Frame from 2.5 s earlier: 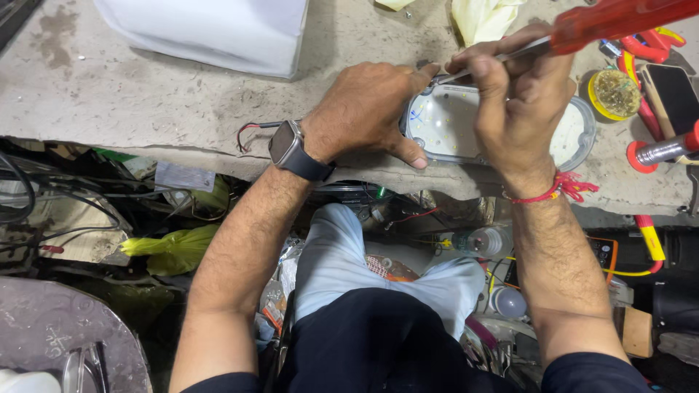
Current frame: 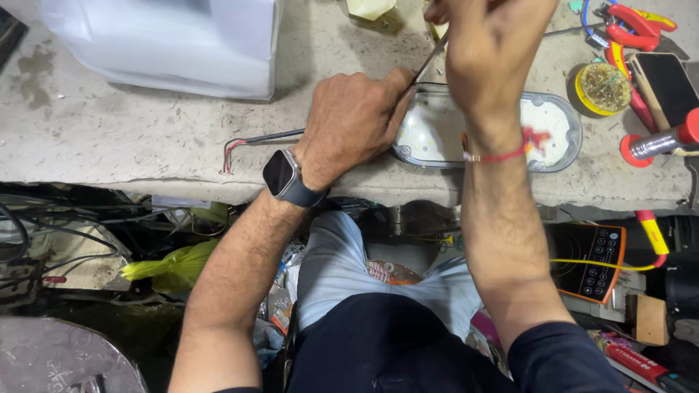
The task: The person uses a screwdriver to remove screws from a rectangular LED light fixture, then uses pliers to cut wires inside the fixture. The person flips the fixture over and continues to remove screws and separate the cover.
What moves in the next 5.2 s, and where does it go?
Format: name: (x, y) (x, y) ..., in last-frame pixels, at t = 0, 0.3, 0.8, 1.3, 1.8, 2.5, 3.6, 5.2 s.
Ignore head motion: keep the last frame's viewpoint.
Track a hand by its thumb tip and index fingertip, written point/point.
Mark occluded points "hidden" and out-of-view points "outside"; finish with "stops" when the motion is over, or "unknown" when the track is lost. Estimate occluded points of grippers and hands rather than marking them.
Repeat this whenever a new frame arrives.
grey LED light fixture housing with cable: (475, 128) (472, 133) (473, 132) (477, 130) (475, 138) (475, 138) (470, 122) (473, 113)
clear plastic lamp cover: (486, 128) (483, 133) (486, 132) (487, 130) (488, 138) (488, 138) (476, 121) (479, 113)
long red-handled screwdriver: hidden (487, 25) (465, 28) (476, 9) (524, 25) (511, 45) (466, 100) (492, 65)
left hand: (415, 92)/(403, 88) (415, 92)/(402, 93) (414, 94)/(402, 91) (400, 100)/(402, 84) (412, 90)/(403, 81) (417, 55)/(402, 64) (419, 143)/(412, 130) (441, 162)/(435, 71)

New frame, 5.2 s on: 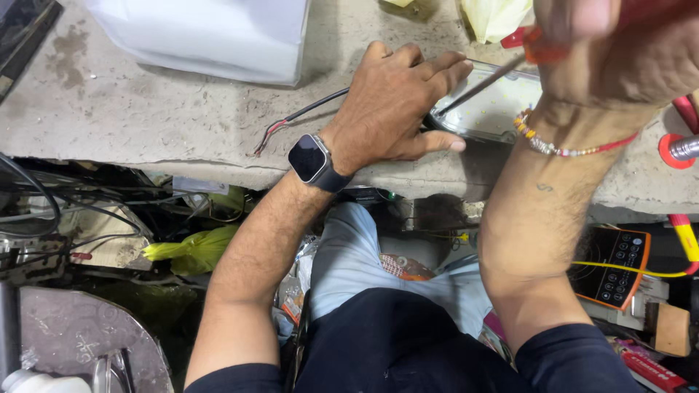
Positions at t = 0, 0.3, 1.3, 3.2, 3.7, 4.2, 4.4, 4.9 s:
grey LED light fixture housing with cable: (502, 106) (515, 112) (520, 117) (526, 106) (512, 106) (512, 107) (510, 114) (501, 116)
clear plastic lamp cover: (508, 106) (527, 113) (528, 117) (539, 108) (521, 107) (521, 108) (521, 115) (512, 116)
long red-handled screwdriver: (524, 57) (529, 52) (550, 33) hidden (600, 44) stops
left hand: (465, 155)/(464, 62) (468, 157)/(466, 66) (470, 157)/(472, 64) (431, 96)/(434, 87) (434, 107)/(426, 106) (439, 61)/(411, 48) (422, 133)/(423, 66) (422, 133)/(424, 61)

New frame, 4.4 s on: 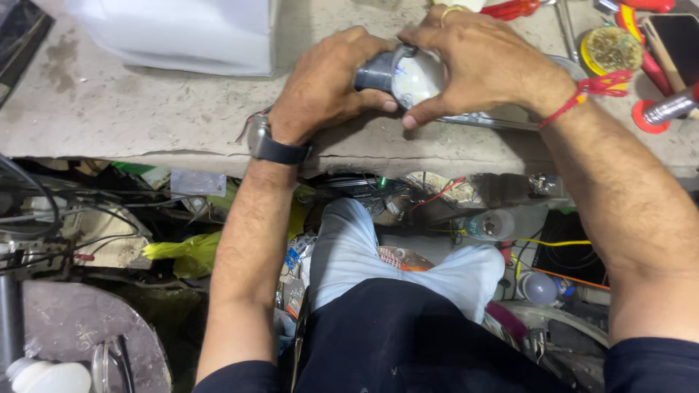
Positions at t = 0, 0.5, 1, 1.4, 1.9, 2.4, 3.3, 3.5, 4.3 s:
grey LED light fixture housing with cable: (475, 87) (472, 90) (465, 70) (460, 57) (460, 66) (471, 61) (461, 68) stops
clear plastic lamp cover: (486, 87) (482, 90) (466, 83) (466, 71) (465, 80) (475, 77) (466, 79) (463, 79) (459, 78)
left hand: (395, 115)/(390, 50) (395, 114)/(390, 44) (380, 16)/outside (363, 9)/outside (371, 37)/(371, 33) (369, 30)/(368, 21) (350, 47)/(360, 38) (343, 58)/(358, 36) (367, 96)/(362, 49)
right hand: (416, 129)/(411, 37) (417, 135)/(424, 41) (463, 148)/(492, 24) (487, 132)/(530, 33) (524, 58)/(532, 66) (596, 27)/(581, 53) (593, 70)/(569, 51) (588, 67)/(575, 48) (494, 64)/(502, 53)

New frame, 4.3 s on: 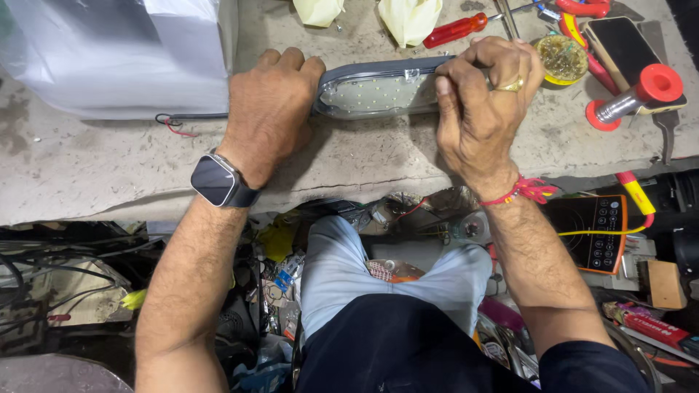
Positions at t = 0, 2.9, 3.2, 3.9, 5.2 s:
grey LED light fixture housing with cable: (406, 87) (407, 99) (388, 82) (382, 76) (382, 76)
clear plastic lamp cover: (410, 96) (414, 110) (395, 82) (392, 73) (392, 73)
left hand: (321, 122)/(307, 79) (306, 117)/(315, 84) (296, 139)/(301, 83) (334, 237)/(326, 219) (438, 206)/(441, 169)

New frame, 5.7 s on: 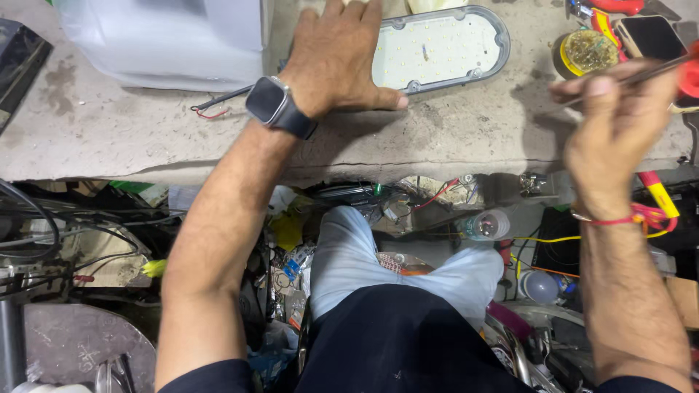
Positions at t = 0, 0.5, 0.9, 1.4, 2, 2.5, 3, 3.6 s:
grey LED light fixture housing with cable: (415, 55) (421, 82) (418, 83) (414, 82) (432, 79) (410, 58) (410, 58) (434, 34)
clear plastic lamp cover: (424, 52) (433, 84) (431, 87) (432, 90) (450, 98) (460, 118) (541, 18) hidden
long red-handled screwdriver: (661, 69) (642, 8) (588, 30) (567, 49) outside (559, 4) (534, 26) (534, 26)
left hand: (404, 100)/outside (396, 131)/(407, 35) (392, 132)/(399, 31) (392, 138)/(409, 35) (418, 131)/(404, 65) (411, 122)/(407, 88) (448, 5)/outside (436, 85)/outside
right hand: (593, 73)/(592, 80) (538, 27)/(567, 17) (468, 35)/(494, 29) (454, 37)/(489, 20) outside/(462, 9) (567, 35)/(575, 37) (571, 51)/(589, 25) (616, 23)/outside

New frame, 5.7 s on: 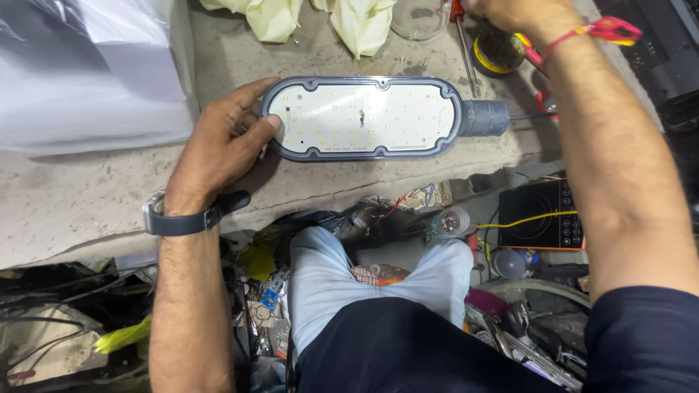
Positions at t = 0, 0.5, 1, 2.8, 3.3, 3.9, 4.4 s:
grey LED light fixture housing with cable: (369, 118) (362, 119) (325, 134) (318, 140) (323, 143) (346, 131) (374, 121)
red-handled screwdriver: hidden hidden outside (244, 55) (242, 52) (393, 26) (551, 75)
left hand: (276, 123)/(270, 84) (317, 163)/(284, 69) (311, 147)/(288, 89) (289, 106)/(286, 102) (288, 102)/(283, 102) (278, 115)/(280, 105) (299, 83)/(286, 93)

